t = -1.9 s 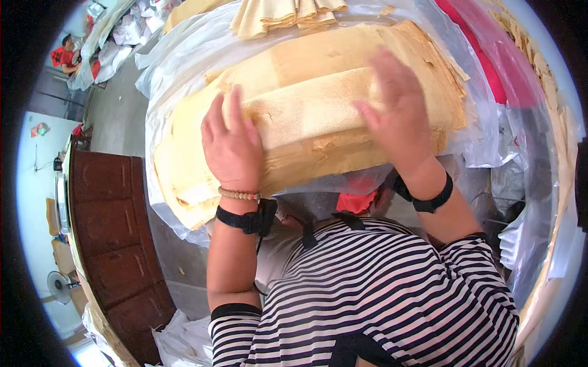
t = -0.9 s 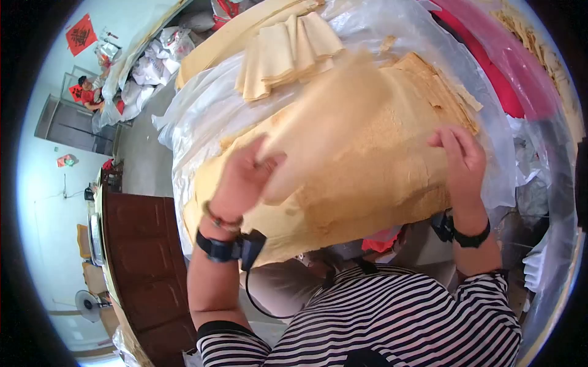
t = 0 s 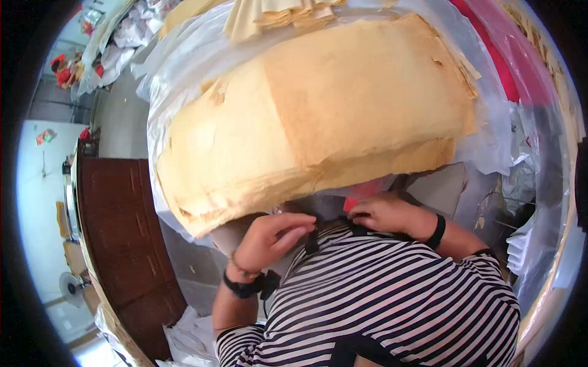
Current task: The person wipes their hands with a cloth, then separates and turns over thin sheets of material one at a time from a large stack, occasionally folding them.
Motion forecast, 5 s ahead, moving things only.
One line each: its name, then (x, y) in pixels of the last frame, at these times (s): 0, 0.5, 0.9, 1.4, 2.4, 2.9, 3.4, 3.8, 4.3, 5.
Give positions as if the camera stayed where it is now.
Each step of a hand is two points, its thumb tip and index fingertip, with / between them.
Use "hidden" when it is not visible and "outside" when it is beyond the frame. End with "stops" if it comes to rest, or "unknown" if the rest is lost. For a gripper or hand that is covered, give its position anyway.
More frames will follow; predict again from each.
short yellow sheet pieces: (363, 90) (363, 90) (363, 90) (352, 61) (334, 101) (445, 27) (315, 72) (317, 97) (324, 85) (346, 58)
left hand: (300, 228)/(308, 217) (277, 184)/(285, 173) (282, 183)/(296, 169) (279, 172)/(290, 151) (305, 117)/(304, 97) (301, 129)/(303, 108) (280, 183)/(291, 170) (288, 182)/(297, 171) (287, 174)/(300, 153) (312, 164)/(310, 139)
right hand: (355, 222)/(350, 218) (346, 226)/(341, 222) (334, 158)/(326, 139) (388, 45)/(386, 54) (355, 101)/(359, 89) unknown

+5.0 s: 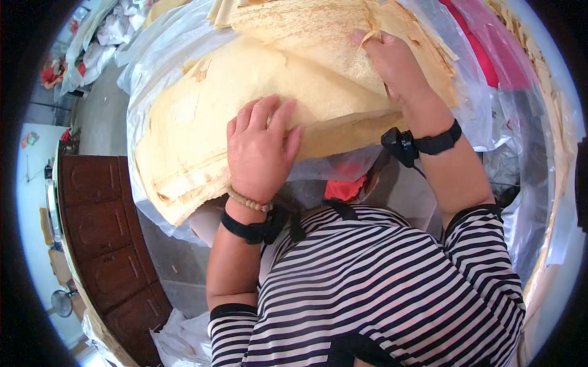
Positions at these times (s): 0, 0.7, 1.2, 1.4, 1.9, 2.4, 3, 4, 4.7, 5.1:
short yellow sheet pieces: (326, 37) (326, 31) (317, 20) (331, 9) (332, 2) outside outside (392, 0) outside outside
left hand: (294, 130)/(291, 103) (294, 131)/(289, 103) (284, 90)/(276, 70) (284, 90)/(279, 68) (283, 89)/(280, 67) (283, 89)/(281, 65) (283, 90)/(281, 65) (281, 90)/(278, 65) (201, 182)/(196, 169) (159, 196)/(154, 182)
right hand: (349, 35)/(350, 42) (356, 10)/(347, 18) outside/(346, 4) outside outside outside outside (425, 5)/(420, 2) (280, 137)/(262, 104) (275, 130)/(259, 103)

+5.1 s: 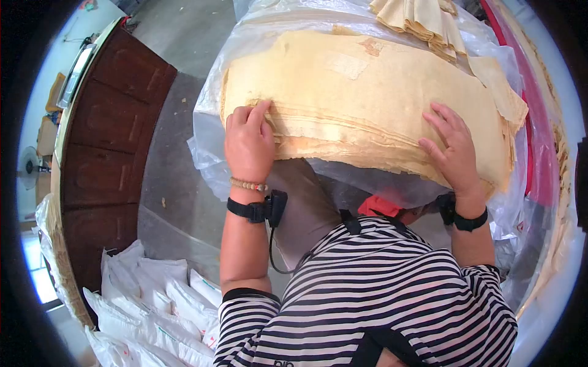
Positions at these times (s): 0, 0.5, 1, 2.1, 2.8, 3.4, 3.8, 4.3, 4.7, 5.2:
long patched yellow sheet: (367, 87) (366, 80) (368, 78) (367, 58) (379, 57) (485, 67) (521, 98) (417, 94) (390, 107) (393, 100)
left hand: (261, 121)/(267, 103) (248, 110)/(254, 99) (255, 96)/(259, 84) (306, 56)/(301, 50) (321, 58)/(316, 47) (319, 56)/(314, 38) (315, 59)/(312, 39) (484, 88)/(483, 28) (419, 94)/(427, 49) (357, 54)/(349, 54)
right hand: (425, 142)/(429, 116) (420, 136)/(424, 112) (408, 135)/(413, 106) (347, 33)/(352, 38) (394, 49)/(388, 47) unknown

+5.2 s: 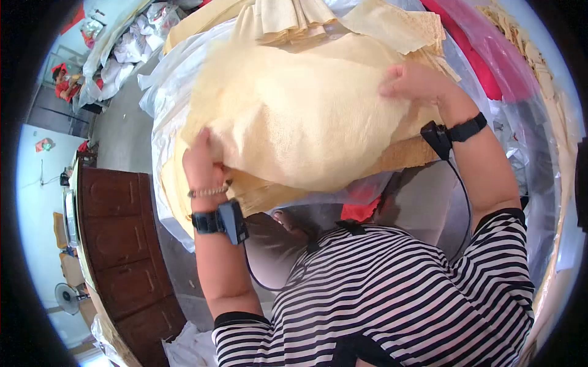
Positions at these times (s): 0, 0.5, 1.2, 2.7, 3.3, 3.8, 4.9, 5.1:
long patched yellow sheet: (303, 110) (220, 139) (278, 126) (270, 125) (270, 125) (270, 125) (270, 125) (306, 108)
small thin yellow sheet: hidden hidden (409, 76) (384, 61) (373, 62) (390, 96) (289, 208) (257, 210)
left hand: (207, 129)/(210, 128) (88, 168)/(92, 156) (375, 127)/(375, 99) (265, 235)/(262, 227) (271, 230)/(267, 224) (285, 230)/(287, 220) (242, 233)/(233, 202) (215, 231)/(201, 191)
right hand: (379, 91)/(376, 86) (341, 50)/(334, 53) (418, 60)/(413, 46) (425, 96)/(423, 90) (416, 106)/(415, 95) (411, 140)/(405, 125) (389, 176)/(380, 167) (379, 158)/(364, 164)

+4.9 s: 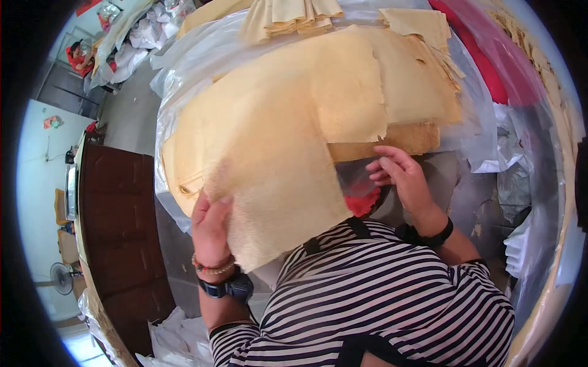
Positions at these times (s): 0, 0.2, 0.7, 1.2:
long patched yellow sheet: (317, 87) (307, 96) (310, 100) (318, 107)
small thin yellow sheet: (276, 179) (243, 176) (234, 118) (334, 12)
left hand: (226, 199)/(222, 168) (197, 188)/(191, 151) (188, 91)/(199, 93) (229, 49)/(270, 16)
right hand: (383, 159)/(375, 151) (373, 139)/(358, 145) (412, 123)/(401, 127) (401, 124)/(390, 126)

